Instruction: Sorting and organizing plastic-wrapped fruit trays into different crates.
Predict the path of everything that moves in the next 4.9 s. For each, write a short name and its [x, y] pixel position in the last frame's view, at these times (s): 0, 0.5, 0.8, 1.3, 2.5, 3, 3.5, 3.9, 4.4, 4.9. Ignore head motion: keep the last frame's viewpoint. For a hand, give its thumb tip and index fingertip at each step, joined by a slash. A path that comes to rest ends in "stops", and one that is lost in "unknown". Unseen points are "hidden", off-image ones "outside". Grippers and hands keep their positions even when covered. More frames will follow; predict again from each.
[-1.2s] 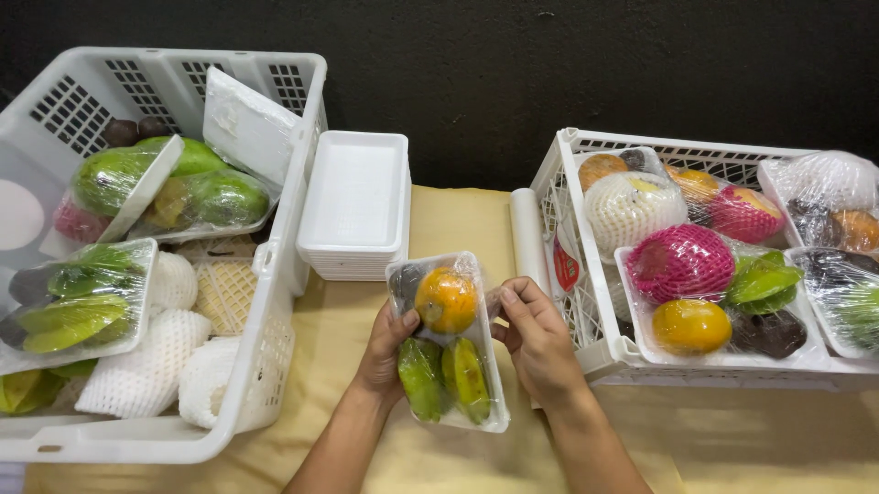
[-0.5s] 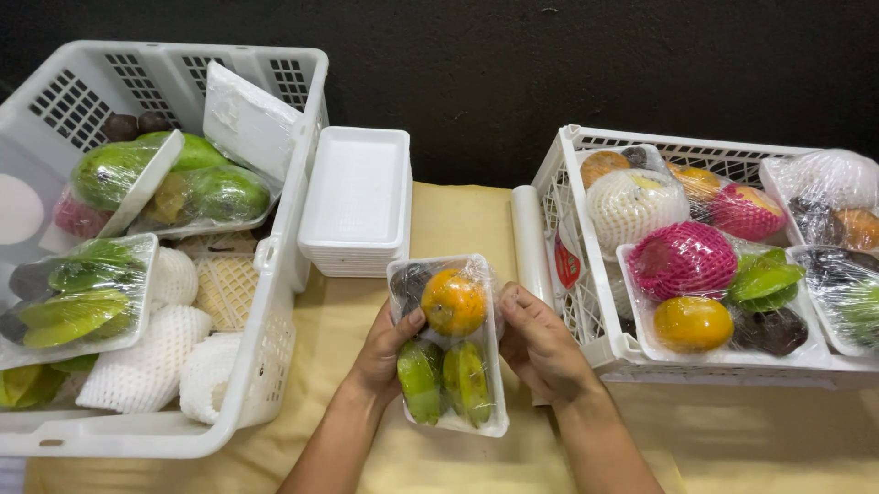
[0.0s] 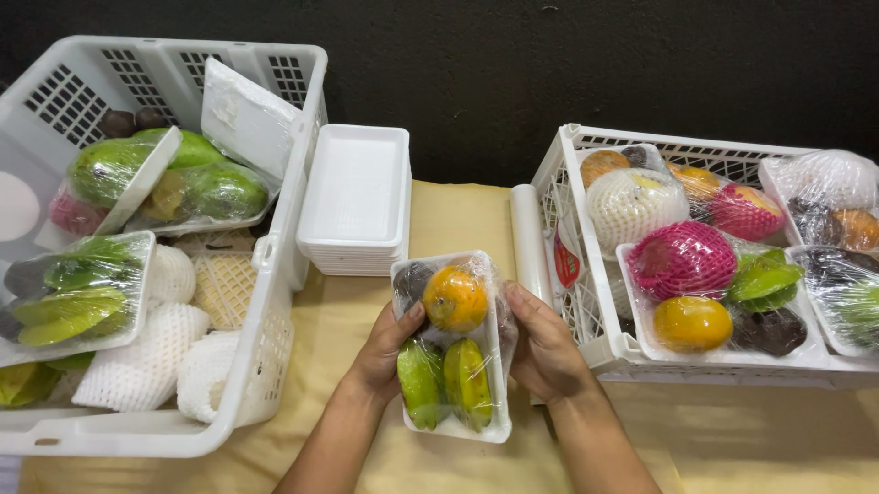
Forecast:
left hand: [428, 304]/[444, 282] [420, 306]/[434, 283] [420, 301]/[434, 279] [423, 302]/[435, 278] [420, 305]/[430, 279] [417, 300]/[431, 271] [408, 320]/[429, 272] [409, 330]/[431, 277] [413, 344]/[450, 292] [420, 323]/[454, 295]
right hand: [507, 281]/[494, 296] [503, 292]/[484, 307] [511, 288]/[508, 314] [507, 280]/[509, 309] [488, 303]/[491, 318] [515, 286]/[496, 293] [500, 283]/[484, 311] [504, 287]/[491, 317] [486, 306]/[454, 323] [470, 303]/[461, 302]

